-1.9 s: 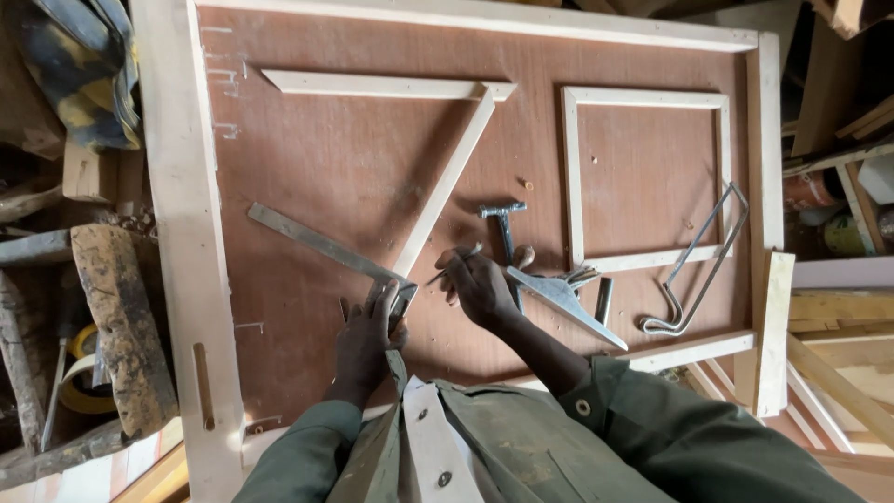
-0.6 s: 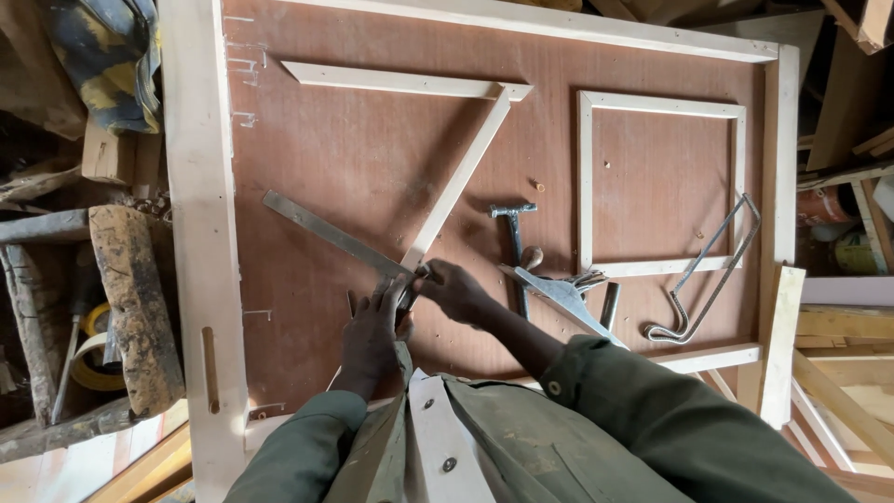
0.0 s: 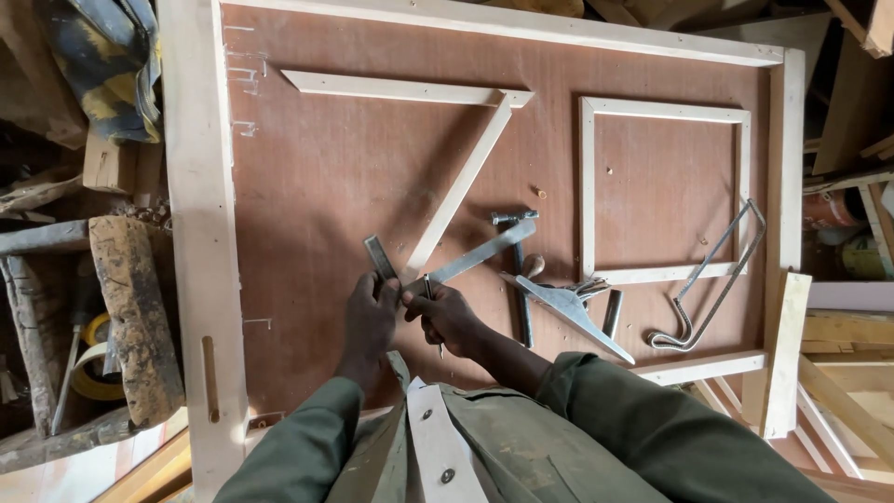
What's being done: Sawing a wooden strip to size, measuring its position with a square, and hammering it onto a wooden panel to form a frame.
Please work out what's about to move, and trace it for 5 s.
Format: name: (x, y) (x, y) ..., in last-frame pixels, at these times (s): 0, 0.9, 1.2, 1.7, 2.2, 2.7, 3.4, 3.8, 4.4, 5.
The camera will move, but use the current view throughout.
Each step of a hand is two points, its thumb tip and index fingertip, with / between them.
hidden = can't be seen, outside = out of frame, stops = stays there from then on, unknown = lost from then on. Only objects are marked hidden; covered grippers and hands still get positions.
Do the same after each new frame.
metal try square: (447, 271) (443, 277) (440, 283) (423, 289) (423, 291) (424, 292) (434, 290) (430, 292) (458, 285) (274, 234)
pencil: (433, 314) (445, 310) (458, 321) (437, 266) (437, 265) (438, 265) (471, 273) (440, 266) (435, 344) (443, 362)
long pale wooden strip with one mitred end: (419, 257) (417, 269) (421, 270) (418, 278) (420, 279) (420, 279) (421, 276) (421, 278) (431, 290) (431, 290)
left hand: (394, 278)/(389, 288) (393, 276)/(392, 282) (396, 278)/(395, 282) (395, 283)/(394, 288) (399, 284)/(396, 289) (400, 285)/(397, 288) (401, 283)/(397, 287) (400, 284)/(395, 285) (407, 274)/(403, 275) (262, 295)/(270, 285)
right hand: (405, 292)/(412, 298) (416, 287)/(421, 304) (436, 305)/(433, 320) (428, 263)/(420, 265) (420, 259)/(423, 267) (425, 259)/(425, 267) (454, 268)/(456, 274) (428, 262)/(429, 267) (439, 351)/(442, 336) (619, 365)/(608, 368)

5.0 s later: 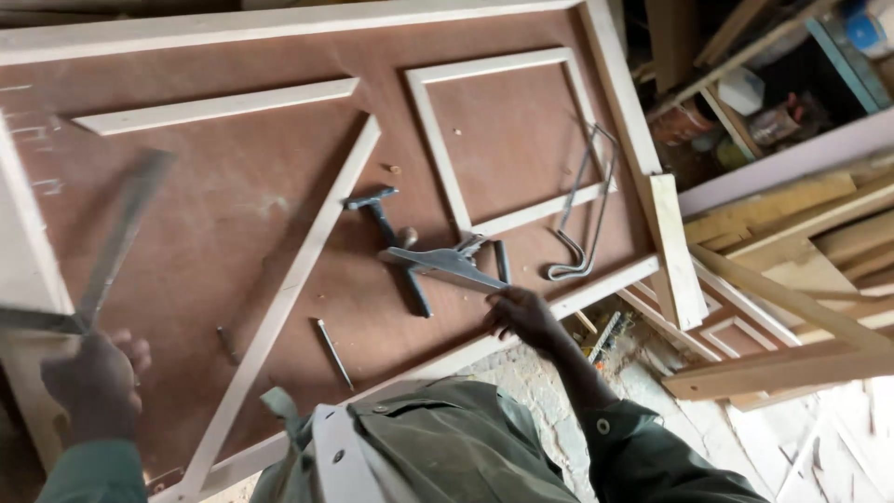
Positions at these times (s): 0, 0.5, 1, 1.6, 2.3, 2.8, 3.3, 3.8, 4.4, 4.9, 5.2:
long pale wooden strip with one mitred end: (284, 300) (326, 276) (370, 251) (606, 229) (667, 199) (700, 214) (714, 218) (707, 201) (707, 192) stops
metal-rod frame hacksaw: (584, 207) (586, 211) (629, 262) (795, 376) (877, 376) (886, 325) (887, 305) (818, 251) (771, 202) (769, 217) (772, 221)
short yellowish wooden board: (677, 251) (677, 251) (677, 251) (677, 251) (677, 251) (677, 251) (688, 243) (679, 242) (683, 228) stops
right hand: (492, 298)/(487, 305) (582, 257)/(599, 255) (656, 299)/(642, 299) (855, 444)/(823, 441) outside outside outside (851, 276)/(824, 285) (802, 231)/(789, 251) (795, 242)/(779, 254) (798, 247)/(778, 256)

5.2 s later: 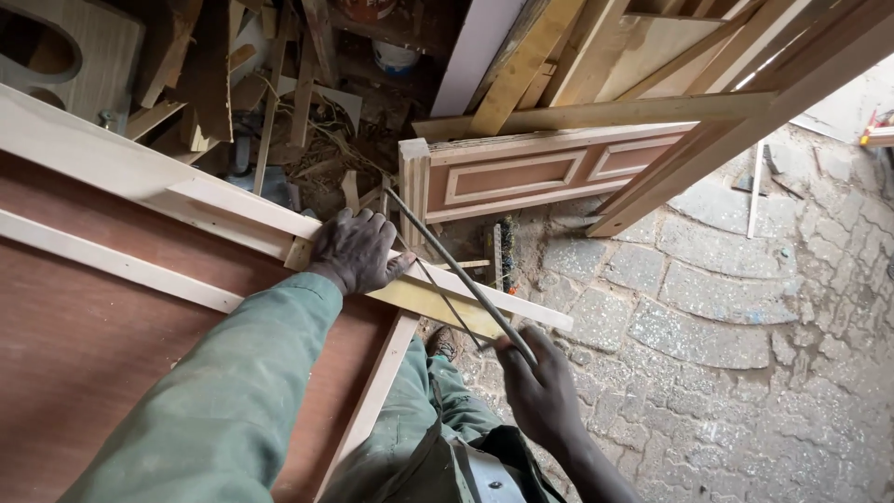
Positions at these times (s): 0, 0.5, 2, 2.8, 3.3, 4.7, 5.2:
metal-rod frame hacksaw: (458, 279) (476, 299) (411, 227) (482, 326) (480, 329) (431, 229) (413, 210)
left hand: (412, 257)/(382, 244) (395, 244)/(382, 239) (391, 232)/(382, 240) (391, 238)/(383, 244) (392, 233)/(384, 240) (393, 216)/(381, 232) (389, 214)/(378, 232)
right hand: (499, 335)/(488, 350) (515, 357)/(512, 382) (452, 286)/(450, 303) (523, 388)/(510, 394) (509, 391)/(506, 401) (467, 296)/(465, 310) (450, 271)/(448, 286)

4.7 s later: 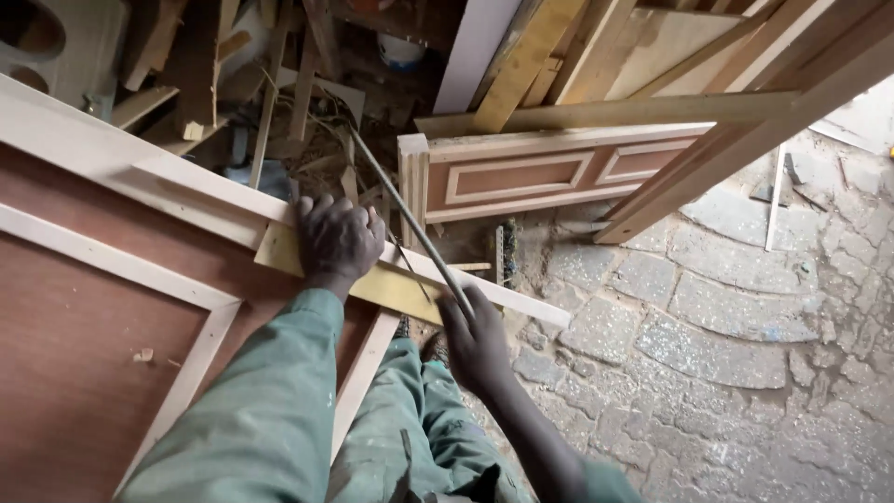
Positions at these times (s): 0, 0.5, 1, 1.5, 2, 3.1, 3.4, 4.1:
metal-rod frame hacksaw: (408, 231) (391, 210) (394, 211) (387, 213) (396, 222) (464, 309) (393, 182) (400, 204)
right hand: (443, 303)/(443, 318) (428, 275)/(428, 292) (432, 276)/(432, 291) (431, 279)/(428, 286) (441, 303)/(437, 314) (501, 381)/(488, 390) (435, 264)/(430, 273) (442, 294)/(437, 292)

